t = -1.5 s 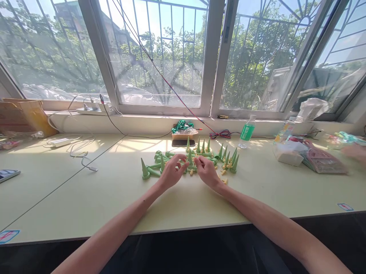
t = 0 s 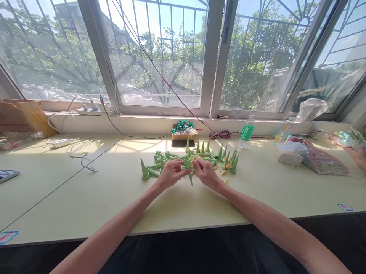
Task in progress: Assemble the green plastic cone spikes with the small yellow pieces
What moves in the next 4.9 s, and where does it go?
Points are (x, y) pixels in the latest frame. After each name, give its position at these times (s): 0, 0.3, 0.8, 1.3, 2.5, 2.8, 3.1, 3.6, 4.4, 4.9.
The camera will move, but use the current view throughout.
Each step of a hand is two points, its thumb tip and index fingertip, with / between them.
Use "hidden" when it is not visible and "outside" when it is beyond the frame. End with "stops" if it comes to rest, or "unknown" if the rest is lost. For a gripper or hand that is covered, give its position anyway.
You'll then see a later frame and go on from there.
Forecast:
green plastic cone spike: (189, 169) (188, 165) (190, 159) (188, 164) (189, 161) (190, 165) (191, 170) (188, 163) stops
left hand: (192, 170)/(188, 172) (192, 169)/(185, 172) (187, 158)/(186, 170) (186, 159)/(191, 176) (187, 158)/(188, 174) (189, 160)/(189, 174) (192, 168)/(186, 173) (191, 167)/(189, 161) (188, 159)/(193, 173) (192, 170)/(192, 164)

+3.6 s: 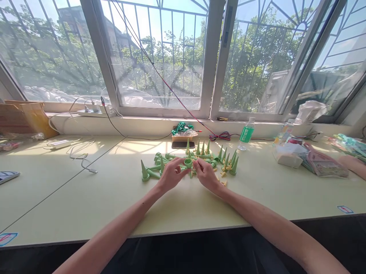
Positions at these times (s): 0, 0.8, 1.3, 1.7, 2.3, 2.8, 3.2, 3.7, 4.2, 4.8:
left hand: (191, 169)/(189, 162) (188, 161)/(193, 174) (192, 172)/(192, 166) (191, 172)/(192, 164) (190, 172)/(192, 163) (190, 168)/(189, 161) (188, 161)/(190, 178) (191, 170)/(189, 177) (192, 171)/(192, 166) (187, 160)/(189, 174)

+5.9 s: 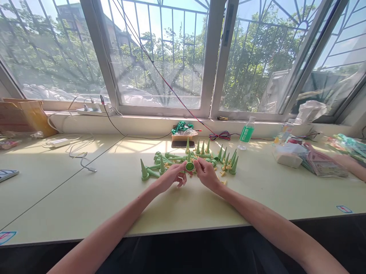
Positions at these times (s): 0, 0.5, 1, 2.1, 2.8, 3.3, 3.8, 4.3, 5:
left hand: (188, 162)/(193, 173) (188, 162)/(194, 173) (188, 164)/(192, 175) (191, 173)/(194, 162) (187, 160)/(186, 173) (189, 162)/(190, 179) (192, 170)/(184, 178) (193, 173)/(188, 174) (191, 167)/(188, 162)

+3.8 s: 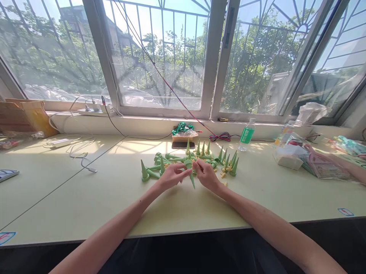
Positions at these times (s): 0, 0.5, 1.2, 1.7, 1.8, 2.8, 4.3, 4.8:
green plastic cone spike: (190, 173) (190, 170) (190, 163) (190, 168) (189, 168) (188, 163) (190, 173) (190, 168)
left hand: (192, 171)/(185, 179) (193, 174)/(188, 175) (191, 168)/(189, 163) (190, 162)/(190, 178) (190, 162)/(190, 178) (192, 172)/(187, 173) (192, 173)/(187, 172) (192, 172)/(188, 167)

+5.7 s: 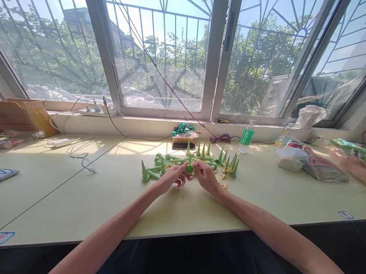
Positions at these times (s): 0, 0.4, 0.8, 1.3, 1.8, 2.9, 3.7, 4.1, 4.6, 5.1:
left hand: (189, 162)/(191, 178) (191, 167)/(188, 176) (193, 173)/(191, 173) (193, 174)/(193, 170) (190, 168)/(189, 164) (194, 173)/(189, 173) (187, 160)/(188, 173) (190, 163)/(188, 174) (192, 172)/(192, 167) (191, 169)/(189, 165)

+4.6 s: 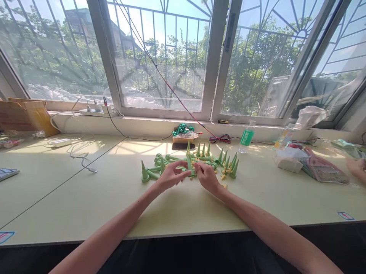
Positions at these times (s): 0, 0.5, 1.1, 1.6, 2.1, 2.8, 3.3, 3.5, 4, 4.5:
left hand: (192, 172)/(192, 168) (191, 170)/(189, 165) (187, 163)/(175, 174) (185, 163)/(179, 173) (189, 163)/(184, 168) (192, 166)/(186, 164) (192, 169)/(187, 163) (193, 172)/(188, 163) (193, 173)/(189, 161) (187, 160)/(187, 167)

